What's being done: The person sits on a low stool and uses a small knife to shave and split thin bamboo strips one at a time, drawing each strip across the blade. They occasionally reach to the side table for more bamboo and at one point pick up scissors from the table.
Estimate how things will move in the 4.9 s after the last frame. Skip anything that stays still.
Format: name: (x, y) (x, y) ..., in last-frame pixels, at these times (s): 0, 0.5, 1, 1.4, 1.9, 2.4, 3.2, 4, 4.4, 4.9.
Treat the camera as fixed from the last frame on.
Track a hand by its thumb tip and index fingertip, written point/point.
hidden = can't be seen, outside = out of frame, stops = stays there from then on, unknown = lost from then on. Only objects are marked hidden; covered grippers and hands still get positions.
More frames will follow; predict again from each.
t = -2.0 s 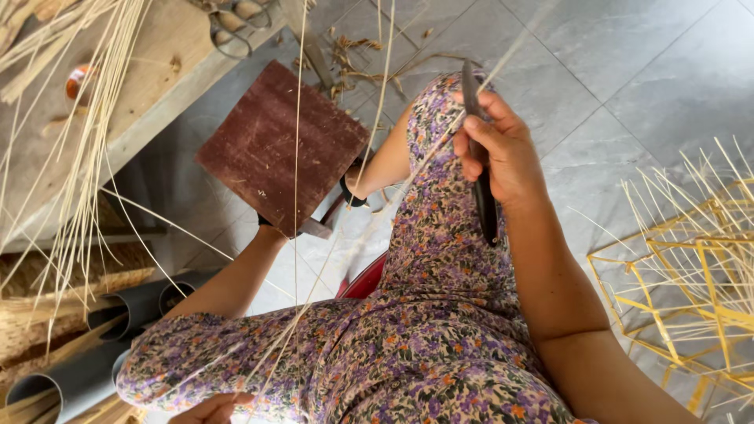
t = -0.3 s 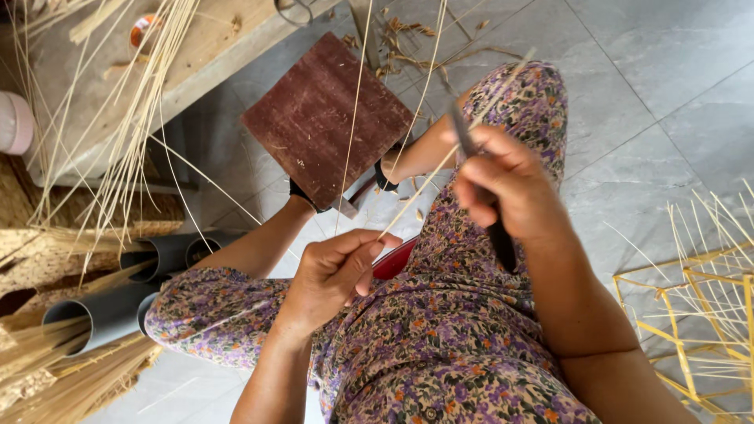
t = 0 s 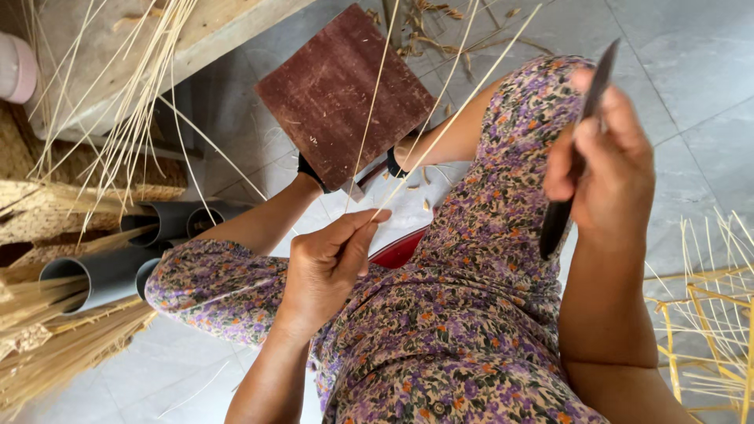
black-handled knife: (577, 153) (454, 224) (576, 162) (490, 234) (467, 224) (447, 227) (512, 218) (466, 228) (473, 227) (521, 210)
thin bamboo strip: (383, 207) (388, 211) (388, 213) (403, 197) (401, 194) (395, 188) (381, 187) (424, 197) (432, 204) (416, 214)
left hand: (375, 231)/(385, 215) (376, 233)/(382, 202) (375, 232)/(383, 204) (381, 221)/(388, 190) (389, 215)/(390, 196) (382, 213)/(386, 189) (370, 205)/(378, 183) (413, 208)/(427, 211) (420, 218)/(424, 211) (406, 230)/(417, 228)
right hand: (582, 125)/(570, 90) (445, 227)/(424, 170) (583, 121)/(615, 65) (485, 211)/(469, 153) (457, 208)/(440, 167) (435, 233)/(417, 175) (507, 189)/(505, 132) (456, 216)/(432, 176) (461, 208)/(440, 178) (510, 189)/(488, 139)

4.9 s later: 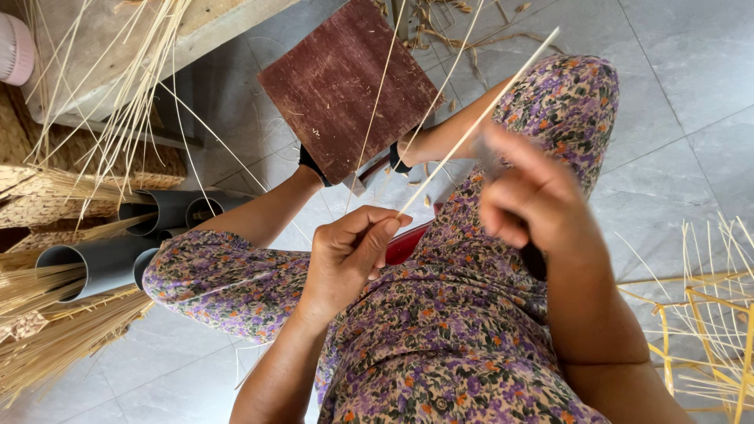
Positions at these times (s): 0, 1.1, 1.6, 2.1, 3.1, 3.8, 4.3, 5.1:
black-handled knife: (509, 206) (451, 226) (500, 199) (580, 168) outside outside outside outside
thin bamboo strip: (404, 210) (416, 210) (397, 229) (362, 209) (376, 107) (472, 14) (433, 8) (433, 8)
left hand: (394, 226)/(406, 224) (398, 223)/(407, 230) (388, 237)/(396, 241) (356, 224)/(369, 226) (351, 98)/(367, 96) outside (460, 83)/(425, 28) (373, 105)/(343, 61)
right hand: (498, 185)/(477, 134) (439, 211)/(418, 187) (486, 175)/(466, 160) (578, 133)/(567, 90) outside outside outside outside

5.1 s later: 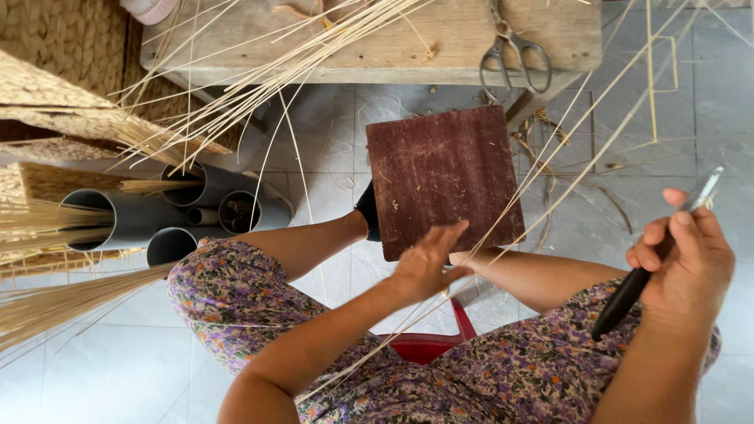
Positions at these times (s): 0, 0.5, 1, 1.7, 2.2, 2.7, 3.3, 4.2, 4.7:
black-handled knife: (657, 256) (632, 229) (620, 244) (589, 262) (457, 351) (445, 388) (463, 410) outside (583, 420)
thin bamboo strip: (302, 177) (294, 154) (284, 172) (443, 49) (450, 138) (456, 209) (455, 247) (574, 332) (549, 337)
left hand: (466, 267)/(460, 215) (304, 148)/(274, 134) (281, 170)/(271, 169) (425, 86)/(441, 61) unknown
right hand: (678, 219)/(672, 210) (648, 192)/(642, 188) (638, 201)/(630, 197) (601, 215)/(584, 212) (440, 322)/(431, 282) (434, 346)/(425, 357) (476, 369)/(443, 328) outside/(706, 393) (654, 379)/(667, 351)

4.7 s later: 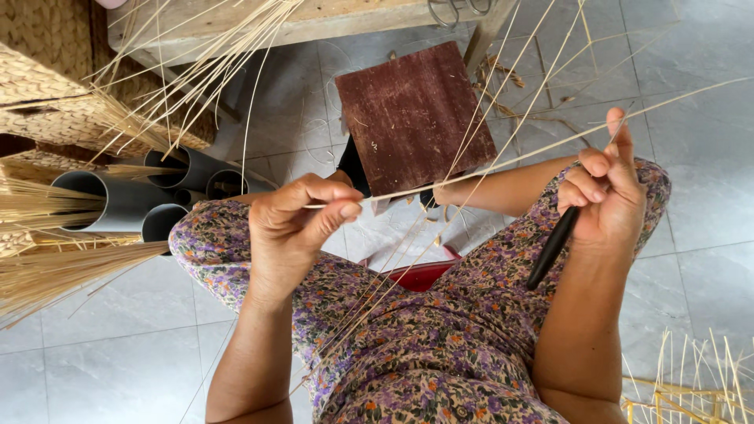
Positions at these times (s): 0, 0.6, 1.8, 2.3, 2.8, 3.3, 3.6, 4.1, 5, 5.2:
black-handled knife: (571, 214) (580, 203) (508, 242) (486, 250) (514, 233) (498, 247) (493, 249) (566, 223) (425, 163) (386, 154)
thin bamboo strip: (530, 154) (570, 147) (537, 173) (516, 181) (499, 194) (494, 199) (487, 203) (491, 223) (210, 181) (198, 179)
left hand: (355, 208)/(350, 194) (387, 227)/(395, 212) (386, 264)/(392, 256) (419, 258)/(430, 243) (411, 251)/(421, 246) (445, 242)/(456, 236) (445, 236)/(460, 227) (417, 267)/(430, 265) (170, 301)/(189, 291) (175, 284)/(193, 273)
right hand: (618, 149)/(624, 122) (612, 160)/(627, 119) (500, 214)/(488, 195) (475, 232)/(463, 211) (513, 201)/(489, 188) (486, 230)/(478, 206) (484, 232)/(472, 207) (568, 192)/(551, 176) (400, 117)/(394, 98) (365, 125)/(362, 95)

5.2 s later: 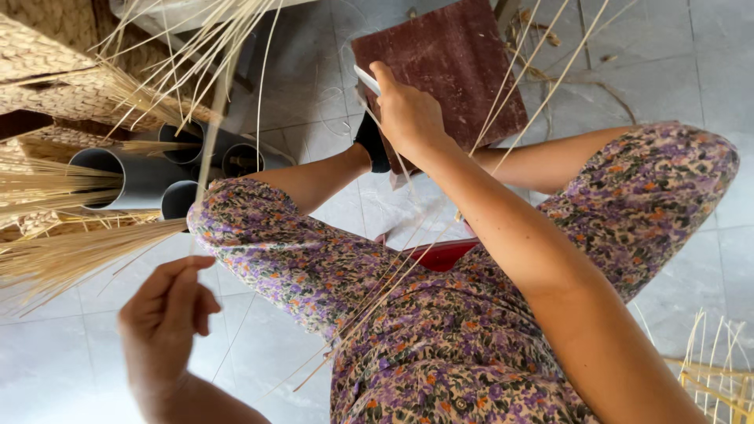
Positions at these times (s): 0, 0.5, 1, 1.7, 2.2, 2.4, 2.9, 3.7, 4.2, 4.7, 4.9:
black-handled knife: (403, 132) (444, 220) (493, 265) (484, 271) (484, 267) (564, 236) (516, 251) (525, 236) (511, 227) (519, 229) (519, 230)
thin bamboo strip: (206, 165) (385, 160) (525, 198) (506, 226) (495, 228) (461, 264) (487, 231) (489, 209) (482, 209) (504, 216) (512, 200)
left hand: (189, 273)/(206, 261) (364, 203)/(377, 197) (456, 244)/(464, 238) (424, 273)/(434, 259) (421, 280)/(436, 266) (413, 286)/(423, 273) (465, 256)/(470, 229) (462, 224)/(470, 216) (470, 211)/(476, 203) (479, 208)/(495, 203) (484, 198)/(504, 201)
right hand: (381, 100)/(377, 67) (421, 202)/(400, 160) (482, 251)/(462, 219) (473, 262)/(456, 236) (477, 259)/(463, 249) (556, 212)/(538, 198) (502, 234)/(487, 215) (513, 219)/(510, 185) (490, 222)/(521, 190) (496, 225)/(523, 206) (496, 224)/(522, 202)

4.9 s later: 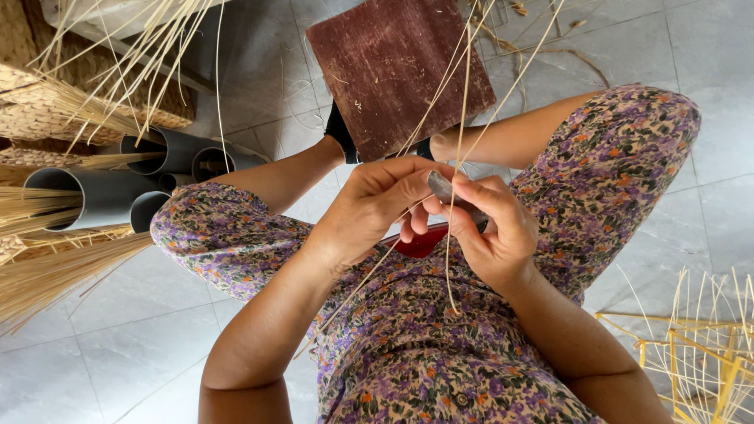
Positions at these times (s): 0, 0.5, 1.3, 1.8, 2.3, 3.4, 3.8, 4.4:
black-handled knife: (464, 207) (460, 212) (461, 226) (466, 223) (479, 219) (402, 192) (427, 140) (415, 140)
thin bamboo strip: (455, 177) (439, 163) (427, 168) (419, 163) (429, 168) (341, 161) (370, 160) (363, 124)
left hand: (425, 178)/(449, 179) (426, 170)/(435, 183) (427, 191)/(432, 178) (414, 180)/(420, 164) (398, 180)/(403, 179) (328, 164)/(343, 163) (359, 179)/(367, 182) (354, 139)/(365, 144)
right hand: (444, 203)/(462, 178) (438, 221)/(444, 186) (452, 213)/(443, 185) (459, 206)/(448, 179) (473, 190)/(460, 164) (375, 170)/(345, 135) (411, 98)/(404, 64) (385, 118)/(373, 112)

